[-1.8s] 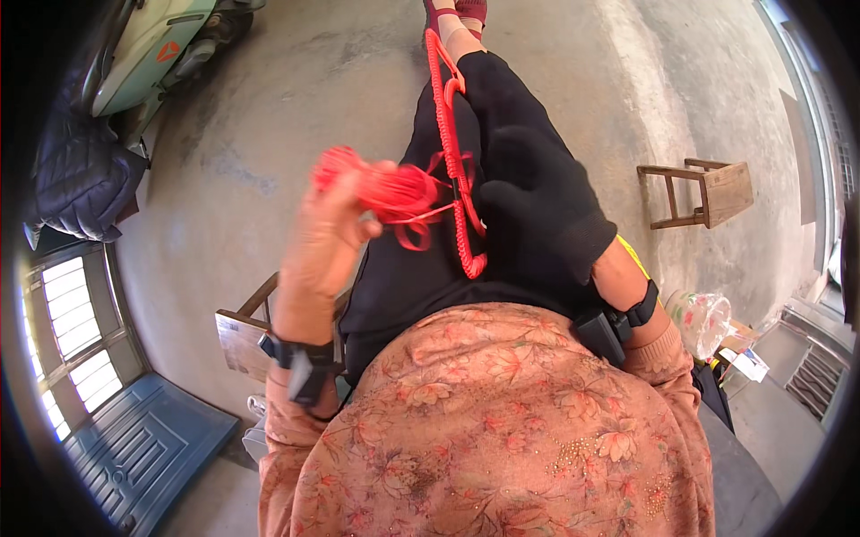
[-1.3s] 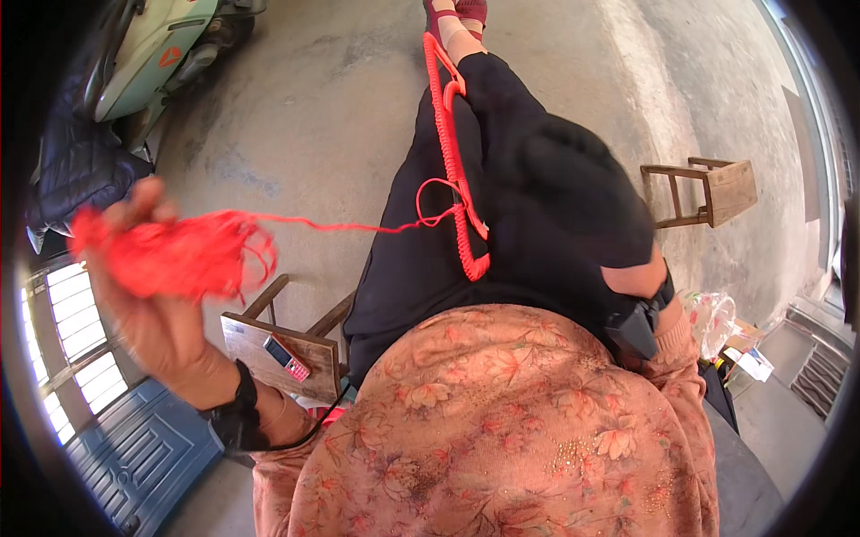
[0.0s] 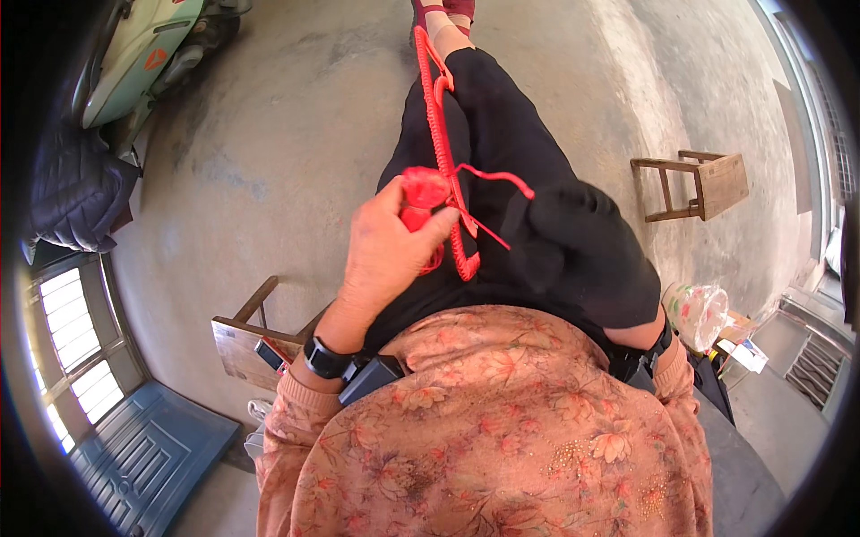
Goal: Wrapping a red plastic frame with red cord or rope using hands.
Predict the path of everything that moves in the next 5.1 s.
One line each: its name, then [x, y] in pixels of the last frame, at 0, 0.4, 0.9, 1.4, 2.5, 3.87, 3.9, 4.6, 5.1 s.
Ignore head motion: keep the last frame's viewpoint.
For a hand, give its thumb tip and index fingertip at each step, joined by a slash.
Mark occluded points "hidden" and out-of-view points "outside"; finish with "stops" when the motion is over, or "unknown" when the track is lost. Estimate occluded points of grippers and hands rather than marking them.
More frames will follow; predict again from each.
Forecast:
bundle of red cord: [422, 204] [421, 219] [418, 213] [410, 214] [473, 214] [461, 246] [462, 247] [495, 231] [453, 233]
left hand: [456, 212]/[433, 192] [450, 211]/[438, 216] [455, 215]/[455, 197] [438, 222]/[428, 194] [433, 221]/[426, 181] [321, 345]/[335, 340] [320, 352]/[336, 348] [418, 212]/[426, 181] [382, 210]/[357, 162]
right hand: [535, 213]/[511, 229] [524, 185]/[504, 208] [515, 175]/[495, 200] [540, 228]/[528, 195] [502, 219]/[497, 178] [443, 270]/[452, 254] [443, 271]/[453, 254] [500, 227]/[493, 191] [466, 236]/[458, 203]

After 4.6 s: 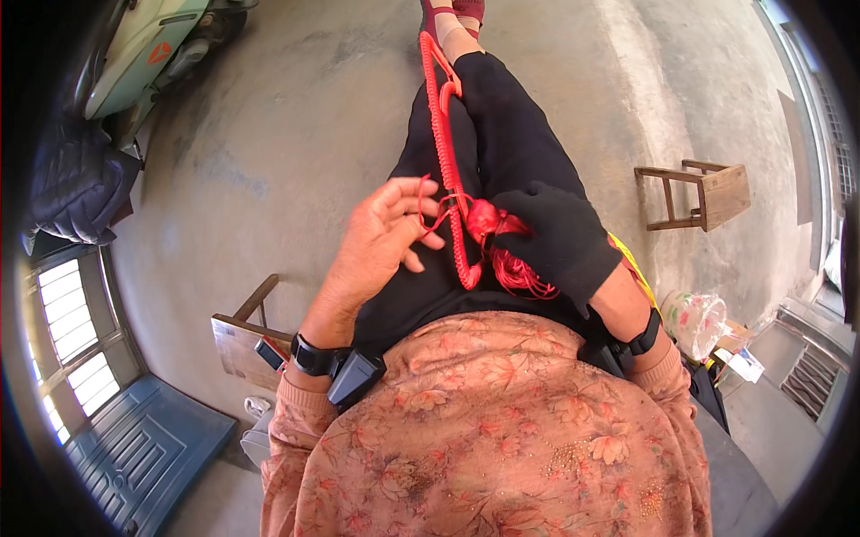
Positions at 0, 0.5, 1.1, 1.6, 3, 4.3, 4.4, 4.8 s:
bundle of red cord: [500, 239] [458, 240] [433, 236] [416, 227] [376, 225] [151, 396] [136, 384] [347, 241]
cord-wrapped red plastic hanger: [446, 160] [446, 160] [446, 160] [446, 160] [441, 160] [437, 136] stops
left hand: [424, 219]/[432, 188] [387, 216]/[363, 166] [430, 241]/[420, 228] [388, 221]/[388, 210] [361, 226]/[363, 203] [82, 385]/[95, 398] [78, 357]/[82, 376] [355, 218]/[349, 192]
right hand: [505, 235]/[499, 199] [471, 243]/[464, 210] [468, 234]/[456, 198] [482, 202]/[479, 177] [458, 194]/[449, 165] [415, 220]/[396, 186] [416, 243]/[400, 215] [528, 217]/[510, 237]

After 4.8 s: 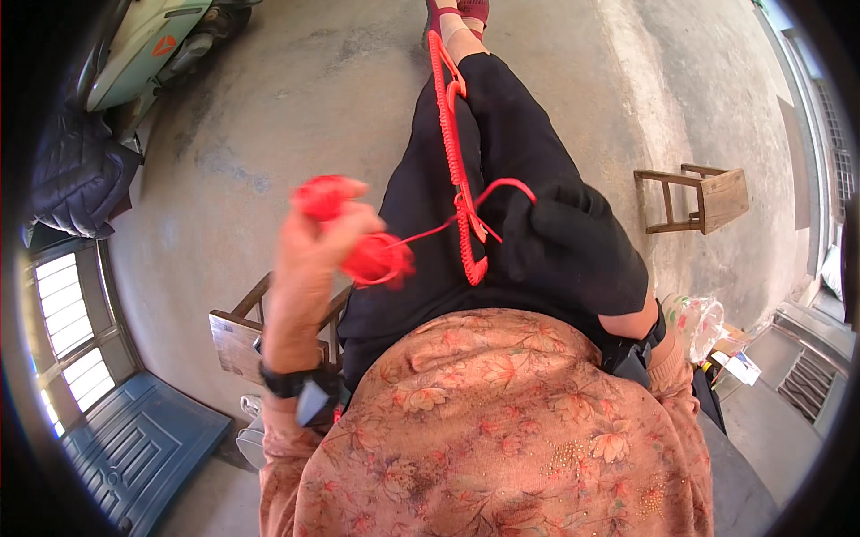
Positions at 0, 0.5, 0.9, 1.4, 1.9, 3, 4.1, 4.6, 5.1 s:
bundle of red cord: [352, 235] [422, 220] [390, 214] [433, 221] [506, 208] [552, 263] [505, 245] [478, 251] [468, 254]
cord-wrapped red plastic hanger: [454, 158] [449, 158] [450, 158] [450, 158] [450, 158] [450, 158] [450, 158] [447, 161] [436, 161]
left hand: [362, 212]/[356, 186] [443, 221]/[423, 181] [388, 226]/[391, 204] [449, 231]/[445, 187] [433, 207]/[421, 162] [392, 206]/[454, 192] [383, 237]/[412, 219] [381, 273]/[404, 265] [383, 319]/[397, 324]
right hand: [537, 213]/[519, 232] [542, 174]/[523, 171] [481, 206]/[473, 197] [485, 243]/[480, 212] [534, 217]/[537, 192] [574, 215]/[516, 209] [482, 225]/[477, 214] [461, 278]/[466, 235] [457, 290]/[463, 247]

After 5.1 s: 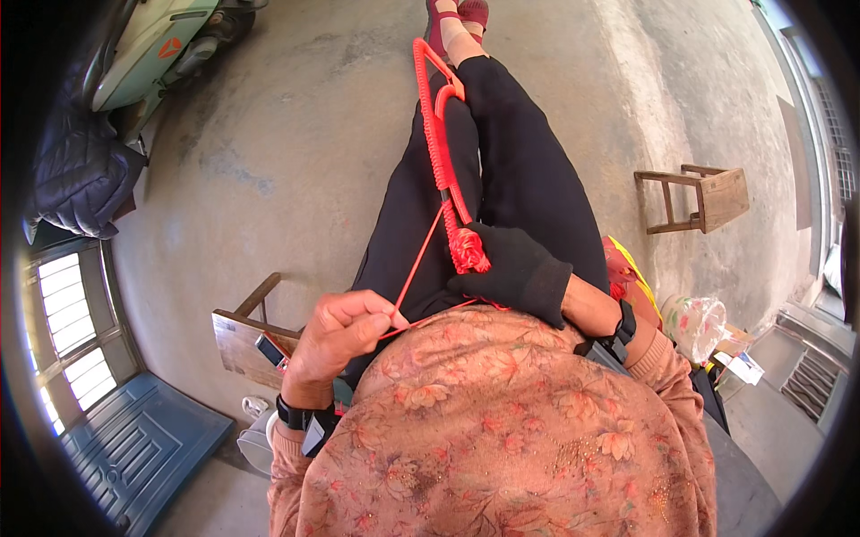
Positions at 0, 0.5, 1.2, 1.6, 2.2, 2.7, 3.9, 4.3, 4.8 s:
bundle of red cord: [469, 252] [521, 220] [441, 233] [340, 239] [333, 225] [340, 256] [383, 238] [435, 215] [359, 173]
left hand: [385, 314]/[398, 319] [409, 205]/[428, 177] [440, 234]/[434, 215] [249, 213]/[299, 179] [297, 217]/[320, 189] [313, 253]/[348, 207] [405, 223]/[404, 211] [457, 222]/[441, 205] [363, 191]/[354, 160]
right hand: [458, 287]/[465, 245] [514, 220]/[517, 183] [477, 220]/[477, 179] [453, 219]/[455, 162] [503, 223]/[485, 225] [439, 248]/[424, 225] [506, 210]/[492, 218] [518, 218]/[507, 224] [515, 186]/[503, 166]

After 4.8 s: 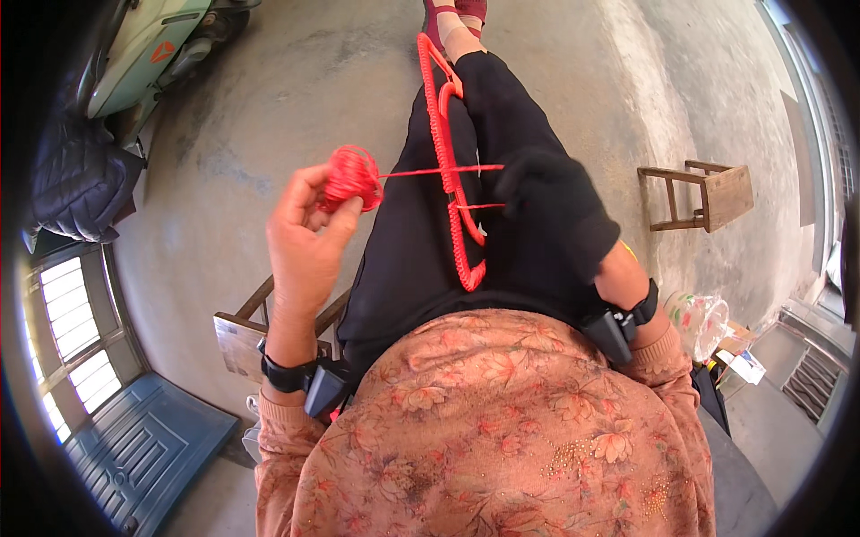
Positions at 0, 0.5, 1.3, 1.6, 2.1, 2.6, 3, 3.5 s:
bundle of red cord: [349, 181] [429, 219] [559, 213] [624, 271] [473, 246] [587, 189] [474, 225] [418, 217]
left hand: [354, 200]/[344, 168] [441, 221]/[434, 201] [452, 220]/[470, 175] [373, 165]/[463, 149] [376, 271]/[390, 275] [366, 232]/[395, 233] [440, 234]/[440, 208] [408, 212]/[405, 194]
right hand: [512, 190]/[499, 168] [479, 233]/[470, 199] [523, 231]/[517, 184] [591, 227]/[560, 181] [448, 266]/[441, 247] [592, 155]/[580, 133] [479, 237]/[478, 217] [481, 210]/[484, 167]

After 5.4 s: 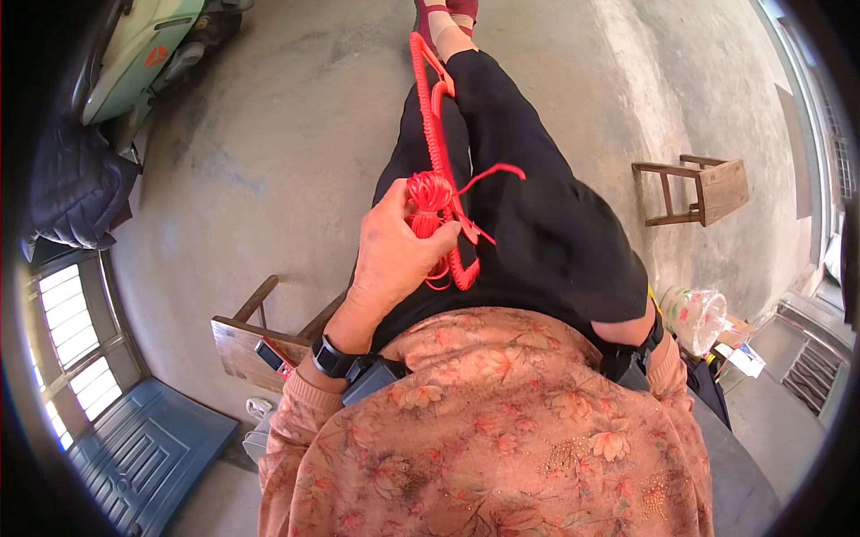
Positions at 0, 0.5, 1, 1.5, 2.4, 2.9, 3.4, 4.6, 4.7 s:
bundle of red cord: [429, 212] [382, 216] [420, 225] [482, 212] [574, 199] [553, 207] [548, 209] stops
left hand: [453, 220]/[435, 192] [381, 231]/[389, 207] [438, 238]/[443, 203] [422, 218]/[417, 190] [441, 227]/[436, 208] [440, 226]/[436, 209] stops
right hand: [531, 197]/[513, 223] [470, 199]/[458, 200] [473, 250]/[470, 213] [512, 206]/[514, 179] [563, 163]/[544, 156] [565, 157]/[539, 158] stops

